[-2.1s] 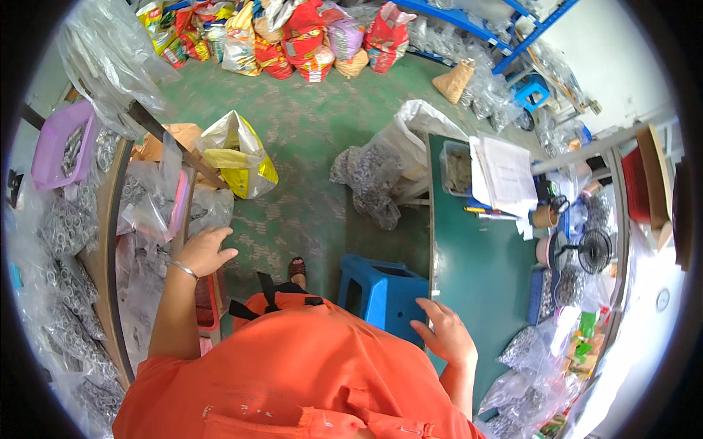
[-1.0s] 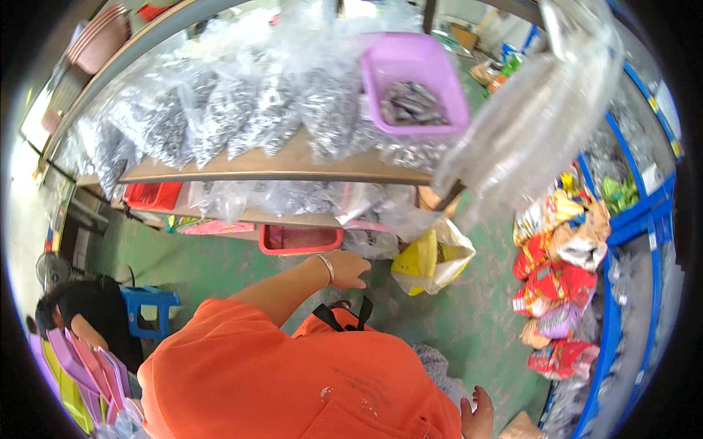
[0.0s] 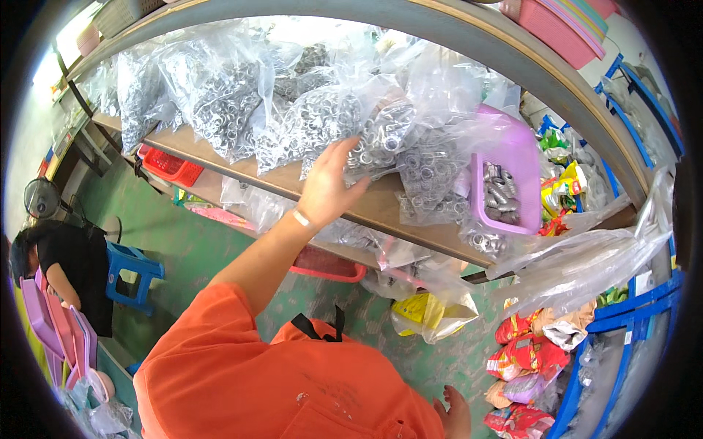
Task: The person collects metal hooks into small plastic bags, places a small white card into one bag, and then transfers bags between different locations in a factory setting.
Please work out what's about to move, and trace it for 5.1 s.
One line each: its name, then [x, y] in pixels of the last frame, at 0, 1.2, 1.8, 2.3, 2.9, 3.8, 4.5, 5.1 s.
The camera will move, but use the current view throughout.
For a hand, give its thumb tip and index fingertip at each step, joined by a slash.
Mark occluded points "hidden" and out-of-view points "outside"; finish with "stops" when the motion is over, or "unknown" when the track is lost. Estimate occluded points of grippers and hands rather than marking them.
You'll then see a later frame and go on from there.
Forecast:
clear plastic bag of metal rings: [383, 130] [439, 412] outside outside outside outside outside outside
blue plastic stool: [270, 401] [270, 401] [270, 401] [270, 401] [273, 382] [274, 372] hidden hidden
left hand: [364, 176]/[358, 144] [427, 384]/[424, 391] outside outside outside outside outside outside
right hand: [440, 404]/[451, 388] outside outside [221, 397]/[224, 395] [243, 404]/[240, 409] [250, 398]/[248, 404] [177, 409]/[174, 403] outside

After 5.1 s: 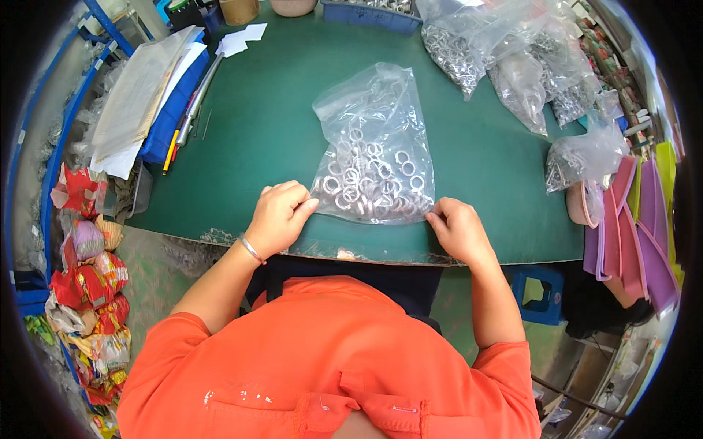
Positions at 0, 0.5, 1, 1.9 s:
clear plastic bag of metal rings: [375, 151] [383, 156] [403, 138] [417, 84]
left hand: [313, 202]/[301, 207] [307, 160]/[294, 182] [322, 98]/[310, 143] [352, 168]/[341, 126]
right hand: [431, 216]/[440, 214] [465, 159]/[464, 166] [428, 156]/[433, 135] [482, 94]/[479, 109]

